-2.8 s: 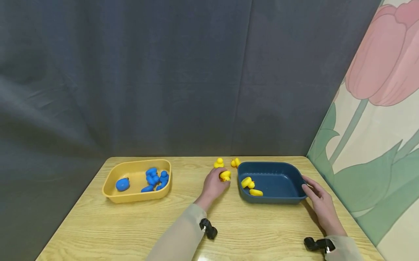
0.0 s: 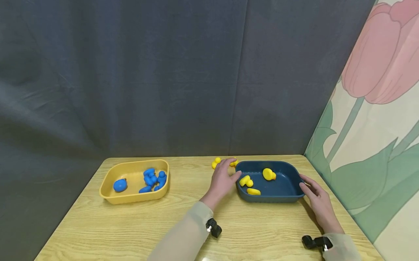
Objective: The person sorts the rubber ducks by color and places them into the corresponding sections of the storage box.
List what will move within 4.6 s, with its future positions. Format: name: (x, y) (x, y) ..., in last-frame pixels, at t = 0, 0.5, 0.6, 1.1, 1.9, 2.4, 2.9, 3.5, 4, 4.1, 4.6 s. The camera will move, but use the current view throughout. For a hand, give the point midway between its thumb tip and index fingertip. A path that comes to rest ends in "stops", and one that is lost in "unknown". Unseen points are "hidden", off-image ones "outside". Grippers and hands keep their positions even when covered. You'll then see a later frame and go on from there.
yellow rubber duck: (217, 163) (217, 163) (217, 163) (217, 163) (218, 166) (219, 168) (222, 168) (235, 174) (243, 176) (245, 176) (252, 176)
left hand: (243, 165) (228, 159) (227, 159) (223, 159) (224, 166) (225, 168) (228, 169) (240, 174) (249, 176) (251, 176) (258, 176)

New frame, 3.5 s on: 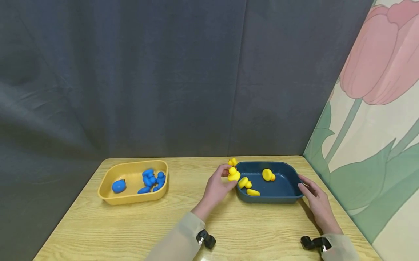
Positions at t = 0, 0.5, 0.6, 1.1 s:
yellow rubber duck: (234, 175) (242, 177) (244, 177) (251, 177)
left hand: (239, 174) (248, 177) (250, 177) (257, 177)

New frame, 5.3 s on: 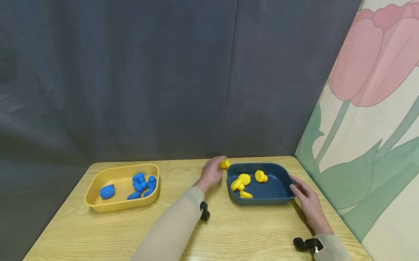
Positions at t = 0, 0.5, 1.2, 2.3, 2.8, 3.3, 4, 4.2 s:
yellow rubber duck: (225, 165) (225, 165) (226, 167) (224, 167) (219, 166) (214, 165) (225, 166) (231, 167)
left hand: (228, 164) (230, 165) (230, 168) (227, 167) (222, 166) (217, 165) (226, 166) (233, 167)

